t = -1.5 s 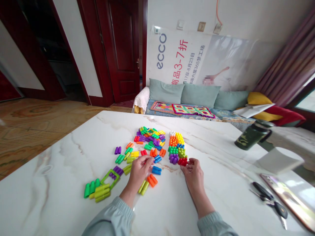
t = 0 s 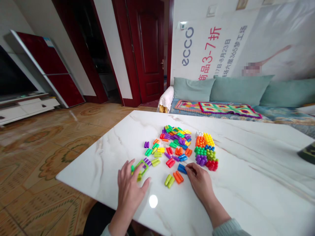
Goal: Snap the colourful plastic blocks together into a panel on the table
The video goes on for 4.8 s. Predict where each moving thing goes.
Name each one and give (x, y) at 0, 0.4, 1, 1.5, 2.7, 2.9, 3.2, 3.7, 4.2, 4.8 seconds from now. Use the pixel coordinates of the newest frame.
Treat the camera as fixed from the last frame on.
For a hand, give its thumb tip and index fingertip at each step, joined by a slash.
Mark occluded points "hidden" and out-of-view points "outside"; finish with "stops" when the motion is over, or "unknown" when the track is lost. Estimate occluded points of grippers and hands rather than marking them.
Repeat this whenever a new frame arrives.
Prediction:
lime green square frame block: (142, 167) (157, 162) (155, 160) (151, 158) stops
orange double block: (178, 177) (178, 177) (178, 177) (178, 177) (178, 177) (178, 177) (178, 177) (180, 178) (185, 174) (183, 171)
lime green double block: (169, 181) (169, 181) (169, 181) (169, 181) (169, 181) (169, 181) (169, 181) (170, 175) (169, 162) (166, 162)
green triple block: (132, 169) (155, 155) (174, 161) (175, 163) (175, 163) (175, 163) (175, 163) (175, 163) (179, 166) (173, 171)
left hand: (148, 176)/(147, 166) (153, 168)/(160, 161) (178, 169)/(177, 154) (181, 134)/(178, 126) (179, 145)/(180, 136) (176, 143)/(178, 139) (170, 147)/(174, 142) (175, 182)/(175, 159) (169, 163)/(175, 161) (172, 163)/(168, 151)
right hand: (186, 167)/(186, 170) (187, 168)/(186, 170) (188, 168)/(186, 170) (188, 168)/(186, 171) (188, 169)/(185, 171) (188, 169)/(185, 170) (188, 168)/(186, 171) (182, 171)/(184, 161) (183, 173)/(182, 163) (183, 173)/(180, 162)

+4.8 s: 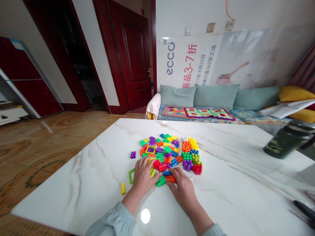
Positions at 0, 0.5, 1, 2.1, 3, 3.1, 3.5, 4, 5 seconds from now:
blue double block: (167, 174) (168, 173) (168, 176) (161, 200) (170, 180) stops
orange double block: (170, 179) (171, 179) hidden (164, 175) stops
green triple block: (161, 181) (162, 181) (159, 176) hidden hidden (156, 175) (157, 175) (157, 176) (158, 179)
left hand: (159, 172)/(156, 160) (160, 172)/(163, 163) (161, 174)/(166, 167) (162, 170)/(165, 166) (155, 169)/(162, 166) stops
right hand: (170, 181)/(168, 169) (172, 180)/(168, 172) (173, 181)/(166, 171) (162, 195)/(160, 185) (170, 181)/(165, 176) (170, 182)/(166, 173) stops

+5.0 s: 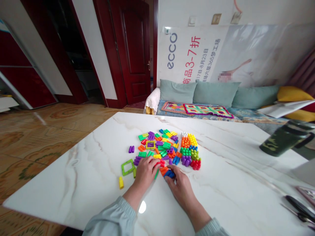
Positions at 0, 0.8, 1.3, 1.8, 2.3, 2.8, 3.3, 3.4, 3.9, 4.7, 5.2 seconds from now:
blue double block: (170, 174) (173, 167) (181, 178) stops
heap of colourful plastic blocks: (160, 145) (160, 145) (157, 149) (154, 149) (154, 150) (154, 151) (156, 151) (156, 151) (154, 149) (150, 149) (150, 150)
left hand: (159, 164)/(160, 162) (158, 162)/(156, 151) (164, 178)/(159, 157) (162, 172)/(156, 152) (160, 171)/(154, 148) (158, 168)/(152, 148) (159, 167)/(154, 149) (160, 168)/(154, 149) (161, 173)/(155, 151) (163, 168)/(160, 159) (164, 168)/(157, 165)
right hand: (168, 177)/(167, 168) (173, 171)/(172, 160) (163, 151)/(167, 139) (159, 152)/(160, 143) (158, 148)/(162, 142) (158, 148)/(163, 144) (160, 160)/(164, 152) (161, 158)/(167, 150) (163, 133)/(168, 130) (162, 140)/(165, 136) (158, 141)/(159, 143)

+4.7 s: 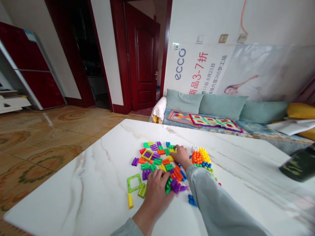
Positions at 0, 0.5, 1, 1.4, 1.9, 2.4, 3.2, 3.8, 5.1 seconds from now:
heap of colourful plastic blocks: (160, 163) (161, 164) (158, 164) (158, 164) (159, 167) (160, 170) (161, 170) (162, 170) (168, 171)
left hand: (176, 187)/(172, 175) (177, 188)/(169, 182) (170, 179)/(167, 182) (170, 178)/(168, 182) (163, 173)/(164, 176) (151, 208)/(143, 180) (166, 169)/(170, 170) (166, 164)/(166, 164) (192, 178)/(195, 176)
right hand: (172, 153)/(174, 148) (169, 154)/(169, 156) (161, 163)/(158, 152) (162, 162)/(160, 153) (174, 170)/(172, 166) (169, 201)/(174, 178) (175, 200)/(173, 185) (172, 197)/(175, 184) (188, 206)/(186, 218)

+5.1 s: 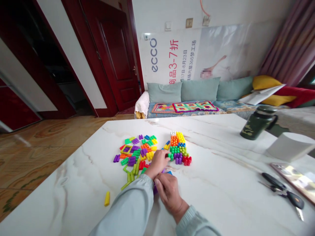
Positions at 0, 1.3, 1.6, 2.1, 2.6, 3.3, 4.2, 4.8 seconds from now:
red plastic block: (187, 161) (187, 161) (187, 161) (187, 161) (187, 161) (187, 161) (185, 195) (179, 177)
yellow rectangular frame block: (127, 149) (127, 149) (127, 149) (135, 145) (138, 147) (126, 144) stops
heap of colourful plastic blocks: (140, 157) (137, 155) (141, 156) (144, 156) (148, 160) (148, 157) (141, 157) (146, 158)
left hand: (169, 159)/(172, 156) (145, 171)/(140, 156) (135, 150)/(124, 144) (143, 150)/(138, 141) (141, 146)/(140, 141) (151, 190)/(143, 161) (150, 185)/(142, 159) (129, 184)/(119, 165)
right hand: (158, 180)/(158, 190) (153, 160)/(151, 156) (146, 144)/(149, 139) (148, 146)/(149, 139) (160, 139)/(159, 137) (184, 135)/(184, 132) (146, 155)/(147, 144) (182, 186)/(176, 154)

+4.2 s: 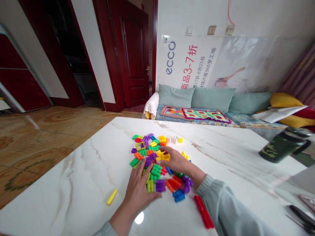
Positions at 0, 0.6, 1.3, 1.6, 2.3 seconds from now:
red plastic block: (207, 219) (192, 191) hidden hidden hidden
yellow rectangular frame block: (141, 146) (141, 146) (141, 146) (143, 146) (148, 146)
heap of colourful plastic blocks: (155, 163) (159, 164) (158, 161) (158, 165) (160, 158)
left hand: (159, 194)/(153, 164) (136, 189)/(127, 166) (159, 188)/(159, 163) (142, 142)/(142, 138) (155, 132)/(160, 134)
right hand: (160, 161)/(160, 148) (195, 202)/(189, 164) (163, 162)/(163, 156) (177, 140)/(177, 138) (175, 140)/(170, 137)

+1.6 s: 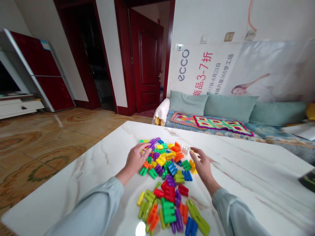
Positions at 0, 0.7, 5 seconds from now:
heap of colourful plastic blocks: (167, 180) (170, 170) (172, 195)
left hand: (151, 151)/(151, 146) (165, 141)/(169, 142) (159, 177)/(148, 159)
right hand: (190, 152)/(189, 150) (187, 152)/(181, 147) (195, 171)/(201, 165)

